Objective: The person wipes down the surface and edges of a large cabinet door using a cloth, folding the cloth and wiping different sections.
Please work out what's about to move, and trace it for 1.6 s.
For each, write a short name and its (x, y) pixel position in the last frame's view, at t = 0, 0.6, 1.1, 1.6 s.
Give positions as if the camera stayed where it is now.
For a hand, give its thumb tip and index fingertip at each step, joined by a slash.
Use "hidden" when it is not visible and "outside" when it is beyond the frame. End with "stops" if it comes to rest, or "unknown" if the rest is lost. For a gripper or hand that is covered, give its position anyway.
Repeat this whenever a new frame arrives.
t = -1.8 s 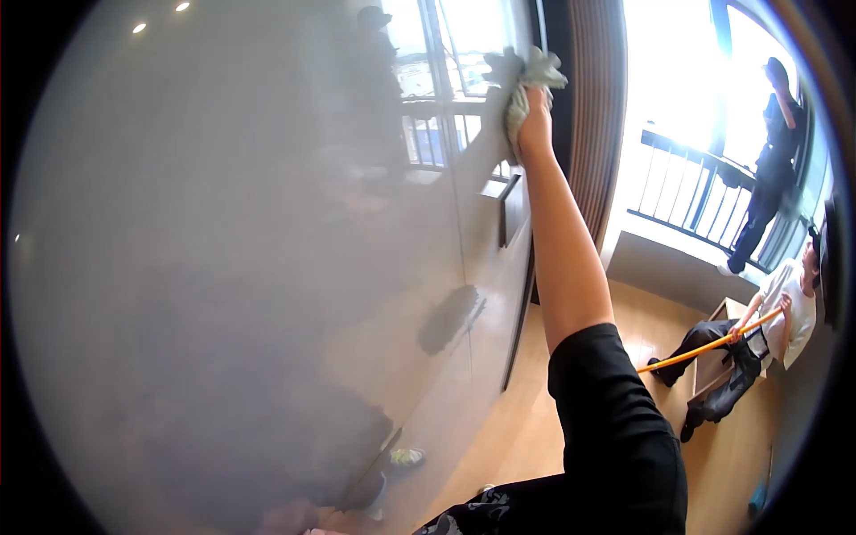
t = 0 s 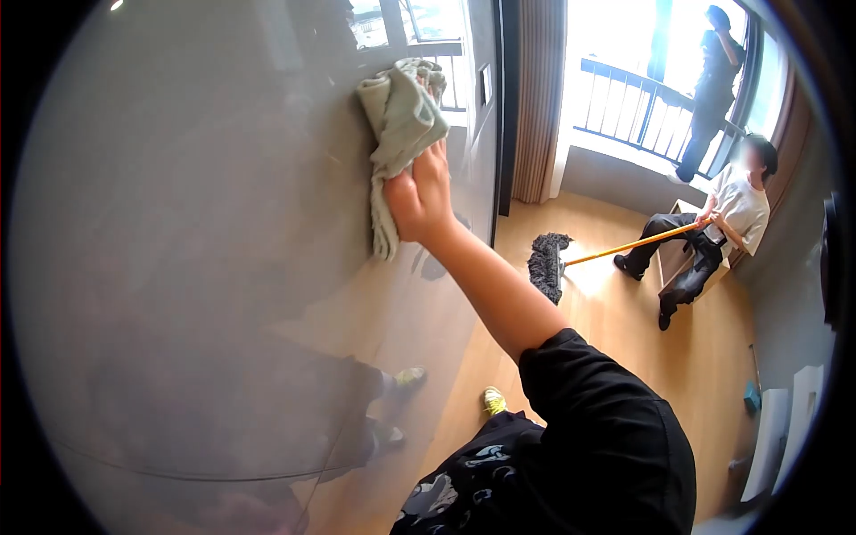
pale green cleaning cloth: hidden hidden (443, 189) (371, 338)

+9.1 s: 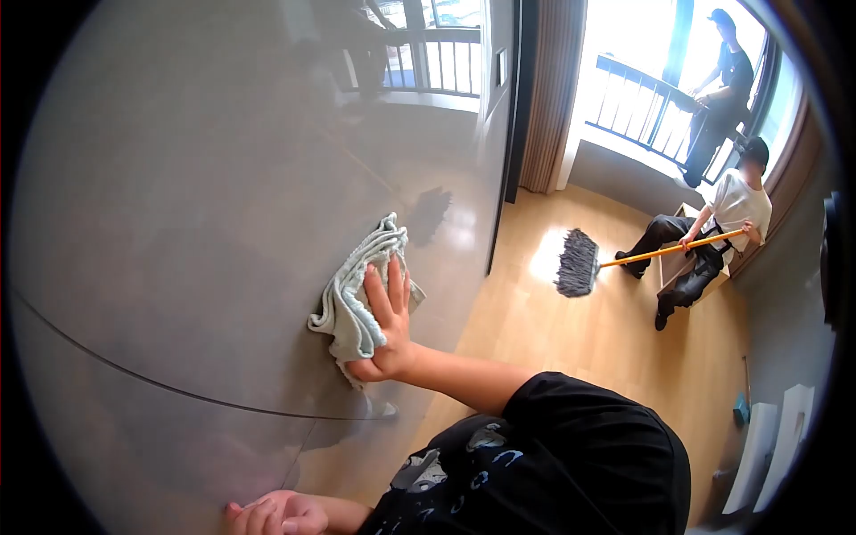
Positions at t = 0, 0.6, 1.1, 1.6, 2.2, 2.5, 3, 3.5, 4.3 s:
pale green cleaning cloth: (361, 292) (454, 192) (491, 154) (430, 259) (340, 409) (340, 404) (342, 425) (342, 421) (396, 469)

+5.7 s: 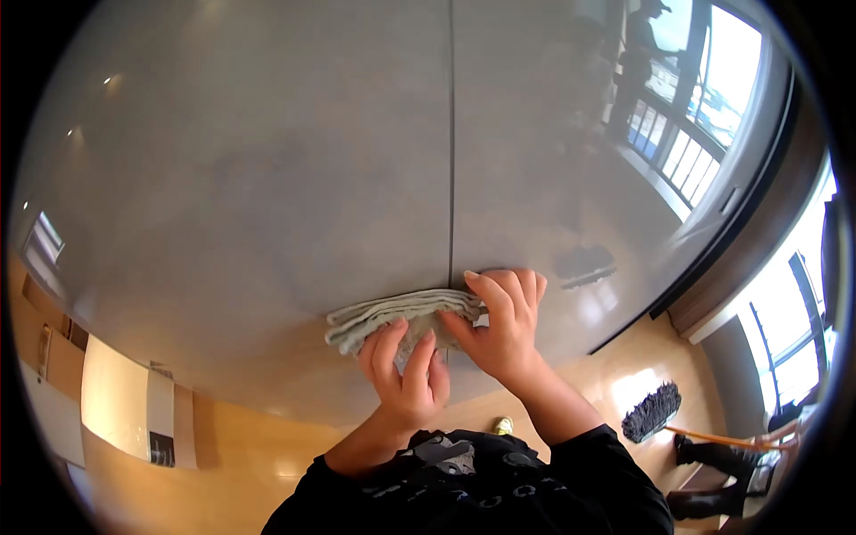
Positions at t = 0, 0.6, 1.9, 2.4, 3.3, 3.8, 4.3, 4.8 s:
pale green cleaning cloth: (405, 321) (394, 313) (113, 286) (379, 66) (591, 126) (442, 163) (197, 227) (98, 166)
left hand: (433, 350)/(430, 332) (448, 322)/(416, 294) (98, 240)/(80, 234) (385, 29)/(301, 2) (636, 152)/(641, 115) (494, 180)/(468, 144) (203, 216)/(165, 207) (64, 117)/(65, 117)
right hand: (447, 308)/(464, 275) (563, 260)/(595, 231) (548, 253)/(573, 227) (618, 177)/(644, 161) (664, 174)/(678, 156) (665, 173)/(682, 162) (540, 191)/(564, 162) (545, 187)/(567, 160)

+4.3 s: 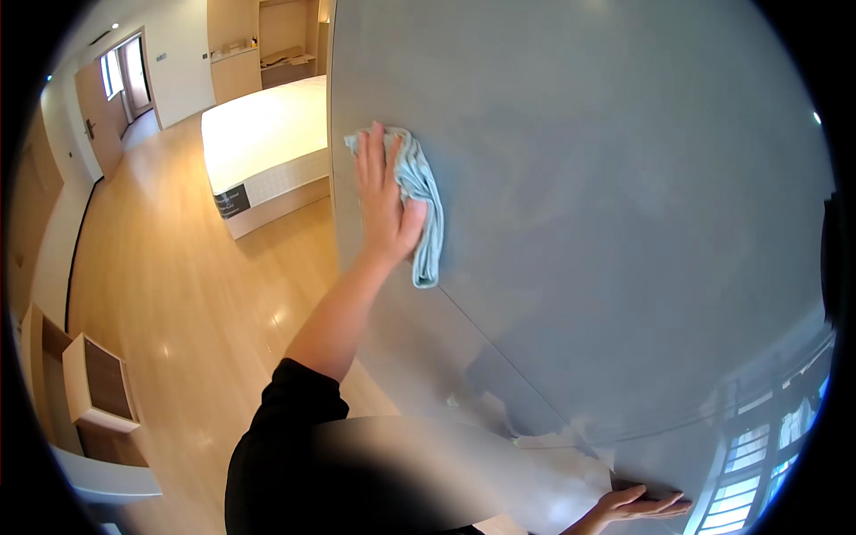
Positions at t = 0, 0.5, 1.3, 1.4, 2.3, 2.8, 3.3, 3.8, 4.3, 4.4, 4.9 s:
pale green cleaning cloth: (409, 194) (373, 17) (408, 218) (433, 243) (654, 425) hidden (726, 509) (668, 462) (450, 276) (402, 233) (336, 184)
left hand: (425, 194)/(398, 136) outside (402, 197)/(370, 178) (432, 227)/(392, 196) (660, 427)/(673, 386) unknown
right hand: (646, 488)/(681, 490) (651, 485)/(684, 488) (664, 472)/(697, 473) (664, 474)/(695, 476) (637, 489)/(668, 478) unknown

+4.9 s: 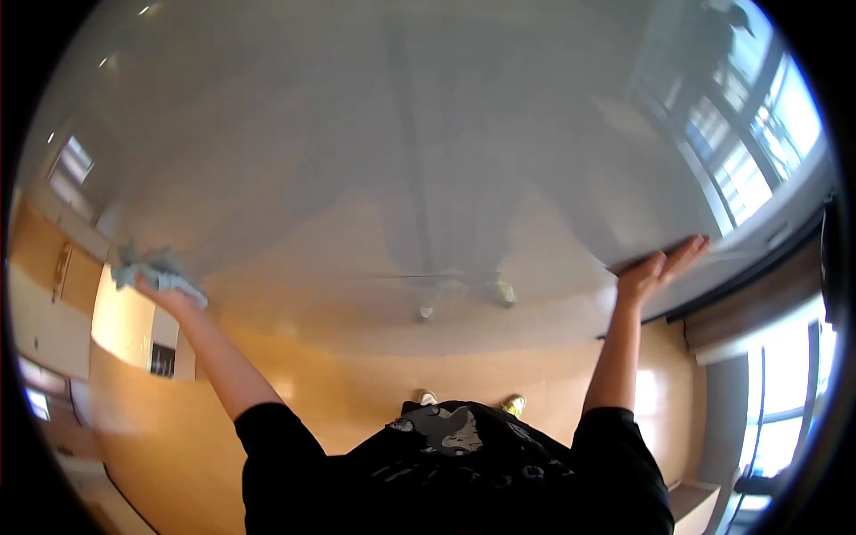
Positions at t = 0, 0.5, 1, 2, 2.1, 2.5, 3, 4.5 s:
pale green cleaning cloth: (158, 276) (494, 260) (703, 224) (262, 304) (232, 294) (166, 273) (334, 182) (435, 149)
left hand: (140, 273)/(141, 256) (490, 253)/(444, 258) (713, 259)/(728, 230) (281, 306)/(231, 293) (233, 295)/(204, 295) (151, 277)/(148, 258) (350, 186)/(223, 125) (488, 192)/(446, 101)
right hand: (662, 255)/(696, 233) (668, 270)/(694, 247) (682, 318)/(685, 310) (605, 285)/(643, 265) (597, 282)/(640, 260) (590, 268)/(632, 245) (586, 281)/(620, 252) (673, 281)/(714, 271)

